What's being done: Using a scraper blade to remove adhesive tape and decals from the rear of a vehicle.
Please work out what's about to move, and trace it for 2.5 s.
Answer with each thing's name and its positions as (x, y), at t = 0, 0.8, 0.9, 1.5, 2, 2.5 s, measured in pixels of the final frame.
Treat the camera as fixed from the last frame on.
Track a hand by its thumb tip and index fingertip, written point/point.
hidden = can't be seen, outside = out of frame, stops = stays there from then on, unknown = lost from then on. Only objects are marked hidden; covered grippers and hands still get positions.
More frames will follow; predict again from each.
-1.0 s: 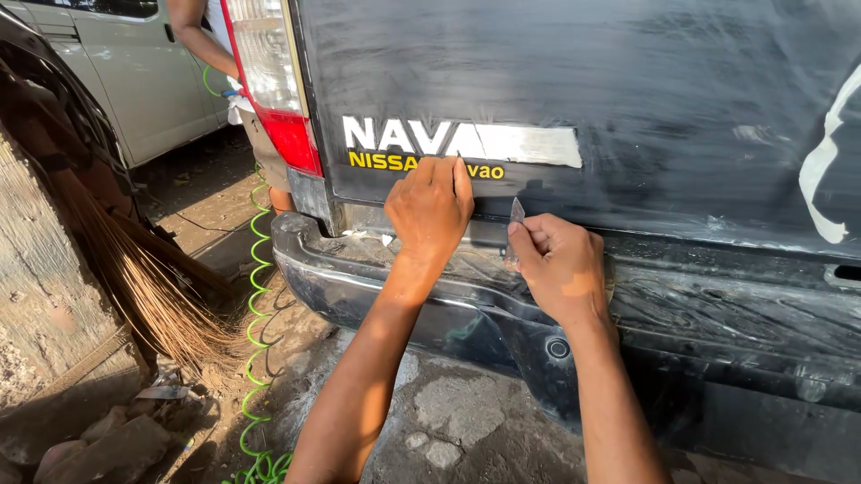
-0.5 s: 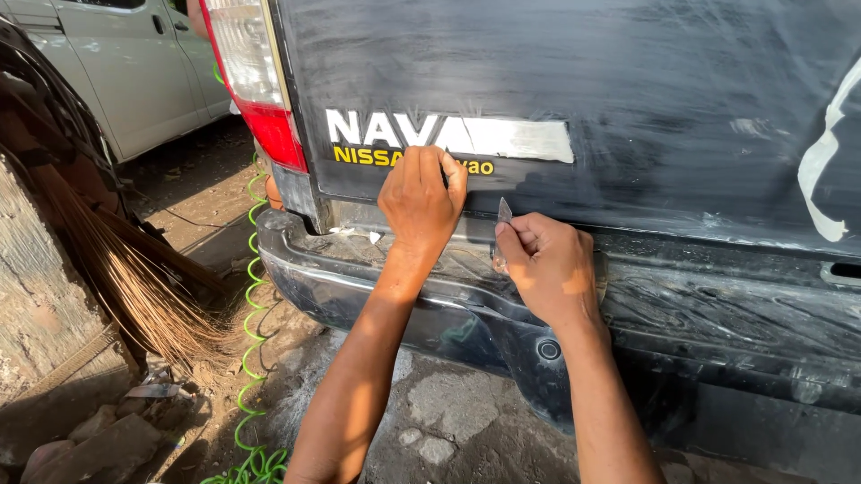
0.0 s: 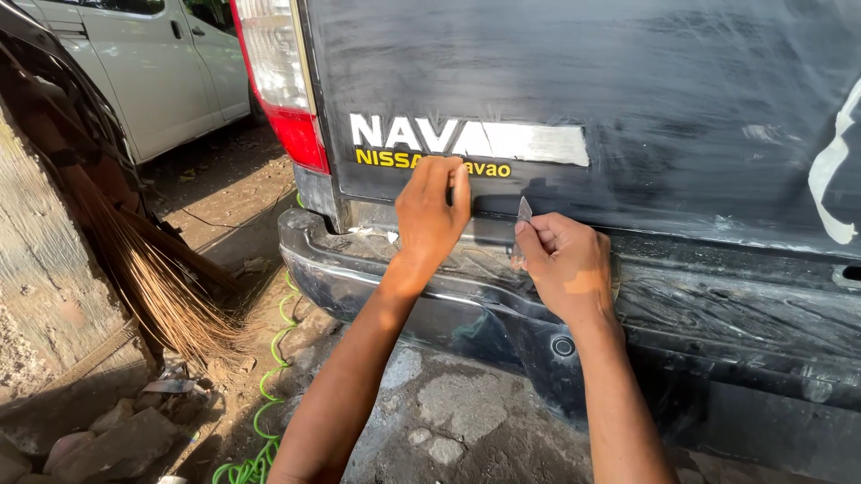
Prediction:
left hand: (462, 168)/(459, 166) (464, 158)/(458, 163) (460, 157)/(453, 163) (462, 159)/(454, 155) (466, 159)/(460, 167) (449, 160)/(448, 137)

